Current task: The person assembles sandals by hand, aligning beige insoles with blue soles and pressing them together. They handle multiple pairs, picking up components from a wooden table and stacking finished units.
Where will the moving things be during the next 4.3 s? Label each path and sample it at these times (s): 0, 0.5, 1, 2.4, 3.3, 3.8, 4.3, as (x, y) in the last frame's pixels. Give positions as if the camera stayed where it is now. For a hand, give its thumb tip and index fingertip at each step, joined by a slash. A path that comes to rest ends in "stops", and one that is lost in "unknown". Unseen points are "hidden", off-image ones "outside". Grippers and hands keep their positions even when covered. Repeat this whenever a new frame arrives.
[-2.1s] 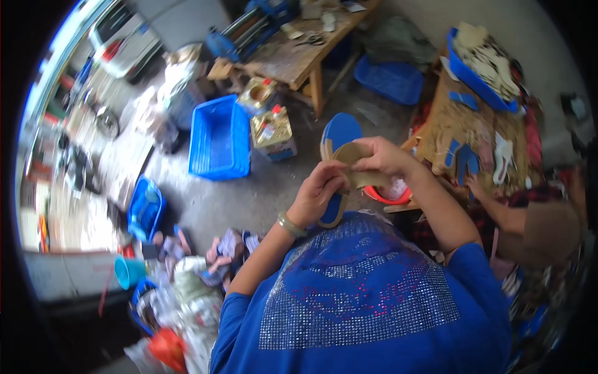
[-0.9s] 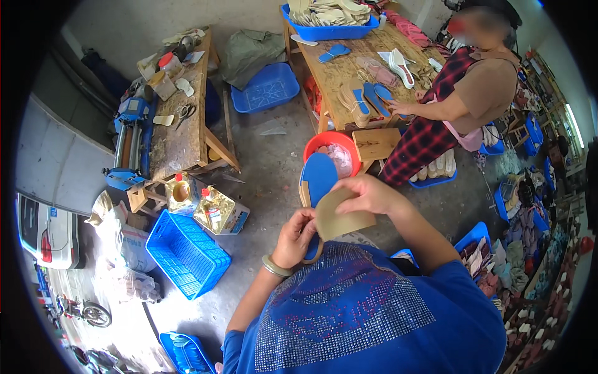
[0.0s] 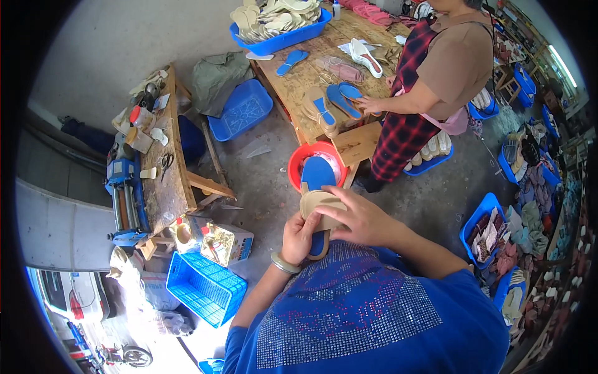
bundle of blue insoles with beige pads: (319, 206) (319, 203) (316, 207) (327, 201) (328, 193) (335, 191) (311, 209)
left hand: (316, 212)/(323, 210) (315, 207)/(325, 205) (309, 213)/(319, 216) (330, 224)/(310, 194) (329, 199)/(323, 195) (335, 197)/(327, 190) (308, 213)/(294, 203)
right hand: (335, 235)/(320, 207) (334, 225)/(323, 200) (336, 223)/(326, 207) (343, 213)/(334, 202) (342, 217)/(337, 207) (345, 215)/(344, 213) (336, 220)/(337, 221)

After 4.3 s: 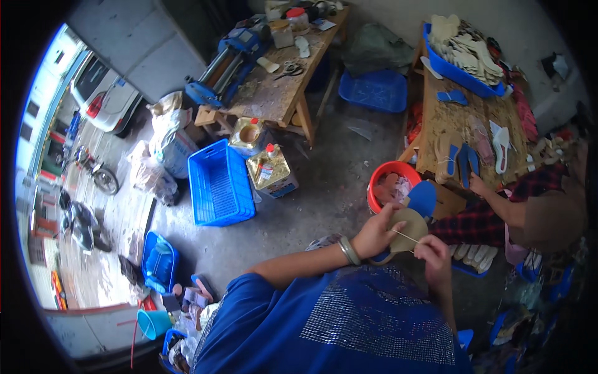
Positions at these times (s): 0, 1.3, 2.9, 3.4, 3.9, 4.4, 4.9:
bundle of blue insoles with beige pads: (409, 224) (361, 227) (327, 202) (358, 249) (403, 308) (374, 328) (382, 316)
left hand: (404, 225)/(401, 207) (347, 231)/(354, 220) (311, 215)/(322, 202) (338, 264)/(350, 257) (371, 314)/(387, 303) (347, 329)/(378, 312) (352, 325)/(367, 314)
right hand: (419, 249)/(418, 250) (360, 238)/(388, 226) (326, 211)/(359, 184) (361, 272)/(386, 249) (401, 327)/(427, 308) (365, 356)/(386, 327) (386, 350)/(418, 322)

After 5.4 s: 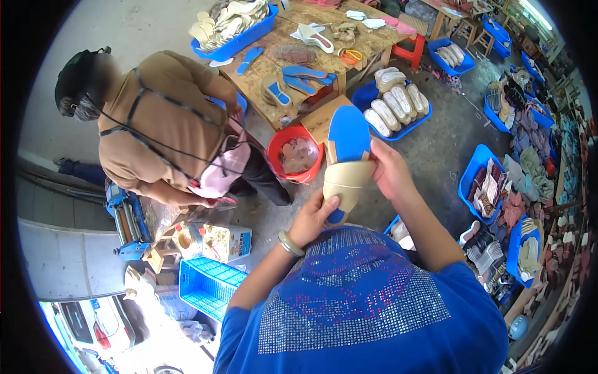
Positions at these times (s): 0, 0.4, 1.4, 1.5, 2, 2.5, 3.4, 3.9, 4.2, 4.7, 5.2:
bundle of blue insoles with beige pads: (348, 168) (347, 148) (252, 89) (252, 87) (258, 74) stops
left hand: (337, 198)/(340, 188) (344, 174)/(344, 162) (248, 93)/(250, 104) (247, 90)/(249, 100) (262, 79)/(253, 82) (290, 100)/(277, 89) (292, 111)/(279, 107) (287, 110)/(279, 110) (286, 108)/(280, 110) (290, 111)/(280, 110) (290, 112)/(282, 112)
right hand: (372, 145)/(359, 136) (351, 165)/(354, 141) (328, 112)/(332, 105) (332, 108)/(335, 103) (334, 104)/(336, 102) (330, 83)/(329, 82) (331, 76)/(326, 78) (328, 81)/(323, 84) (332, 77)/(327, 80) (335, 70)/(330, 72) (330, 57)/(326, 59)

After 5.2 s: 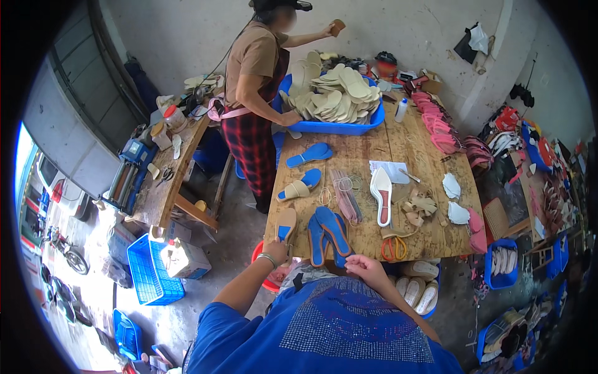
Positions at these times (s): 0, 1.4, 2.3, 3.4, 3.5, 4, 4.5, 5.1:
blue insole with red-printed cream backing: (333, 230) (333, 230) (338, 210) (335, 199) (334, 200) (341, 205) (343, 209) (353, 208)
left hand: (285, 257)/(281, 247) (291, 259)/(284, 246) (292, 260)/(284, 246) (290, 255)/(282, 248) (290, 255)/(282, 247) (289, 254)/(283, 248) (289, 256)/(284, 252) (304, 231)/(302, 223)
right hand: (349, 267)/(346, 261) (351, 209)/(353, 203) (342, 231)/(342, 217) (336, 223)/(337, 208) (335, 224)/(337, 208) (338, 223)/(338, 211) (344, 222)/(345, 206) (352, 216)/(347, 207)

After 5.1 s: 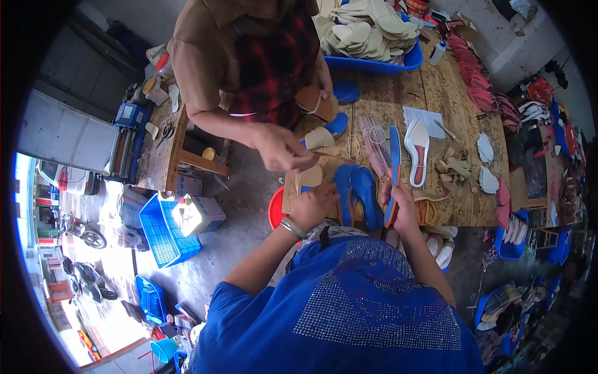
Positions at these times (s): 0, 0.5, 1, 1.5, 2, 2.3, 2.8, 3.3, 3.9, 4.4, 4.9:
blue insole with red-printed cream backing: (393, 175) (392, 172) (392, 153) (397, 155) (386, 159) (396, 156) (412, 175) (405, 180) (398, 181) stops
beige forefoot pad: hidden hidden (359, 163) (368, 169) (365, 175) (359, 173) (344, 158) (350, 152) stops
left hand: (334, 200)/(331, 187) (328, 153)/(324, 144) (357, 168)/(364, 163) (359, 173)/(361, 172) (348, 174)/(350, 174) (343, 172)/(344, 170) (333, 159)/(333, 154) (329, 162)/(322, 149) (319, 193)/(316, 171) stops
right hand: (394, 188)/(387, 173) (400, 181)/(382, 173) (377, 176)/(390, 148) (385, 180)/(394, 152) (380, 186)/(387, 156) (386, 179)/(398, 153) (401, 202)/(412, 182) (394, 209)/(415, 186) stops

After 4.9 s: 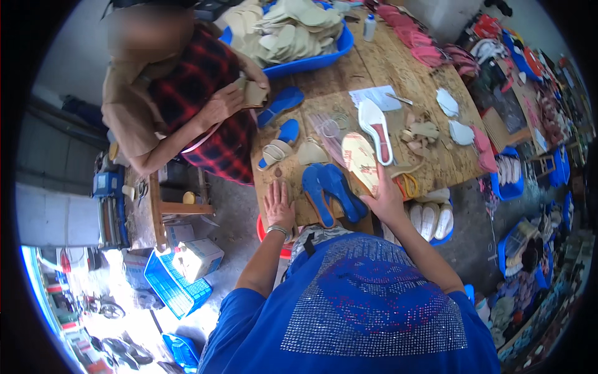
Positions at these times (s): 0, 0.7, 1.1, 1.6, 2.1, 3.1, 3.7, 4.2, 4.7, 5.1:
blue insole with red-printed cream backing: (361, 164) (361, 165) (360, 165) (365, 165) (362, 170) (362, 173) (360, 173) (364, 174) (366, 175) (374, 179)
left hand: (293, 203)/(283, 182) (295, 179)/(274, 164) (269, 150)/(255, 130) (287, 146)/(280, 133) (316, 210)/(315, 206) (299, 207)/(286, 187) (312, 198)/(301, 181) (303, 174)/(287, 170) (303, 167)/(291, 160) (318, 169)/(297, 145)
right hand: (365, 197)/(381, 163) (364, 200)/(379, 164) (364, 199)/(379, 163) (369, 199)/(382, 164) (366, 201)/(379, 168) (365, 205)/(379, 173) (363, 205)/(376, 172) (366, 205)/(381, 172) (367, 206)/(382, 173) (370, 205)/(387, 179)

